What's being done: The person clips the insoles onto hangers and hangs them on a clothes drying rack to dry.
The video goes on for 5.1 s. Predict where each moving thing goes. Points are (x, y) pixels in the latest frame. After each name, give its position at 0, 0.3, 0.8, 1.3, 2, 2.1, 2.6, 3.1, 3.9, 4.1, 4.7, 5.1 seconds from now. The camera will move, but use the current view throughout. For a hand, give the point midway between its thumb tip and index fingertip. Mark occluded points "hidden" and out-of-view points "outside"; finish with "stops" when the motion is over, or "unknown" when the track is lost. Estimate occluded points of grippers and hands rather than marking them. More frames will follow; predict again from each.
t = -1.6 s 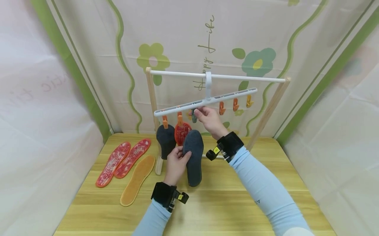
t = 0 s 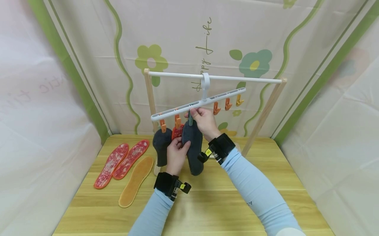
dark gray insole: (193, 147) (193, 146) (192, 144) (192, 142) (192, 139) (192, 138) (192, 136) stops
left hand: (188, 140) (187, 140) (187, 141) (187, 143) (186, 144) (186, 144) (186, 145) (187, 146) (174, 156) (167, 160) (150, 173) (136, 185)
right hand: (188, 110) (186, 112) (185, 112) (185, 111) (186, 110) (186, 109) (187, 109) (190, 108) (210, 119) (218, 128) (231, 156) (238, 170)

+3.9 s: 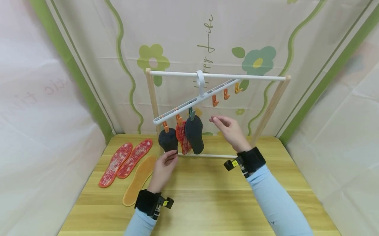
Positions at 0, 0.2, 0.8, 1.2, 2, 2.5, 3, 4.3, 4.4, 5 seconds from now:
yellow insole: (139, 180) (139, 180) (139, 180) (139, 180) (139, 180) (139, 180) (146, 175) (141, 175) (141, 175) (143, 166)
left hand: (176, 155) (169, 160) (153, 172) (139, 184) (130, 179) (135, 170) (138, 168) (134, 165) (134, 164) (133, 162)
right hand: (213, 118) (220, 128) (234, 155) (241, 169) (243, 188) (247, 192) (252, 191) (252, 179) (252, 177) (250, 147)

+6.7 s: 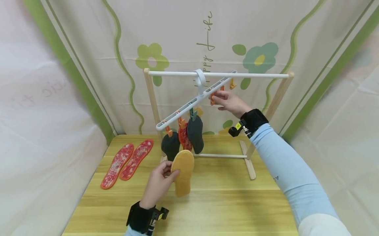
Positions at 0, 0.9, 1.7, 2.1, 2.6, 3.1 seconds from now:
yellow insole: (183, 172) (207, 151) (212, 141) (213, 138) (214, 137) (215, 135)
left hand: (177, 170) (202, 145) (208, 134) (209, 133) (210, 131) (210, 129)

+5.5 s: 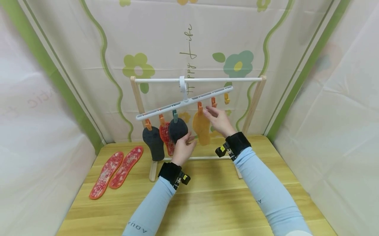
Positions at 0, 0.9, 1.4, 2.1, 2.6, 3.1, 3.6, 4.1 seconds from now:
left hand: (194, 136) (172, 157) (147, 179) (123, 189) (117, 182) (118, 166) (122, 159) (125, 163)
right hand: (204, 108) (225, 132) (231, 155) (231, 177) (231, 188) (234, 191) (236, 192) (239, 194)

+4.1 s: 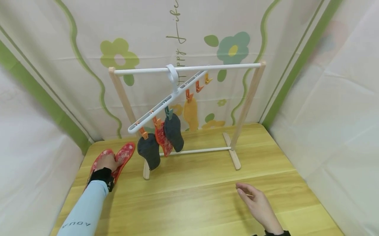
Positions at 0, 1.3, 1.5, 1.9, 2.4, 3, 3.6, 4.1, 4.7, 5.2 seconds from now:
red patterned insole: (121, 161) (111, 172) (110, 175) (113, 180) (125, 189) (147, 183) (163, 172) (175, 160) (184, 161) (189, 167)
left hand: (116, 162) (105, 167) (102, 169) (105, 175) (120, 187) (143, 184) (160, 173) (171, 161) (182, 161) (186, 167)

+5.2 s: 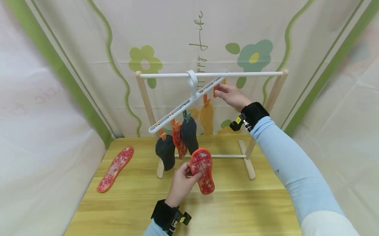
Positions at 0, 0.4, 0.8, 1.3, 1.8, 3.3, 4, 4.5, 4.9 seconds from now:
red patterned insole: (203, 170) (204, 171) (207, 169) (215, 158) (222, 148) (226, 141) (229, 139) (228, 137) (227, 133)
left hand: (199, 170) (201, 170) (204, 169) (213, 157) (219, 145) (224, 138) (226, 134) (224, 139) (224, 139)
right hand: (215, 88) (217, 89) (220, 94) (222, 99) (224, 101) stops

